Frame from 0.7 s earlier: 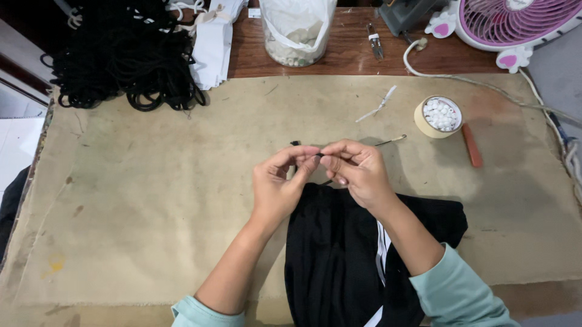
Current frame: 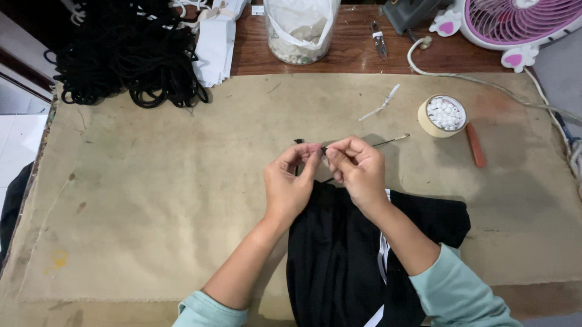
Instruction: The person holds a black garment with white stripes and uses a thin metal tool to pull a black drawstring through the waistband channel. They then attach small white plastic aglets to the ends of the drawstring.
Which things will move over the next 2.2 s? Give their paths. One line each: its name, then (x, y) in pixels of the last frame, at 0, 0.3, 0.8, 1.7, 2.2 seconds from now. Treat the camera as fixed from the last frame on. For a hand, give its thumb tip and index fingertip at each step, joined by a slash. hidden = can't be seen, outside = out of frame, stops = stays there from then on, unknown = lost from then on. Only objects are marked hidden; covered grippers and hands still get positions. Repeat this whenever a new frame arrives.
left hand: (320, 153)/(321, 149) (315, 153)/(318, 151) (316, 154)/(320, 155) (323, 157)/(325, 157) (321, 155)/(325, 162)

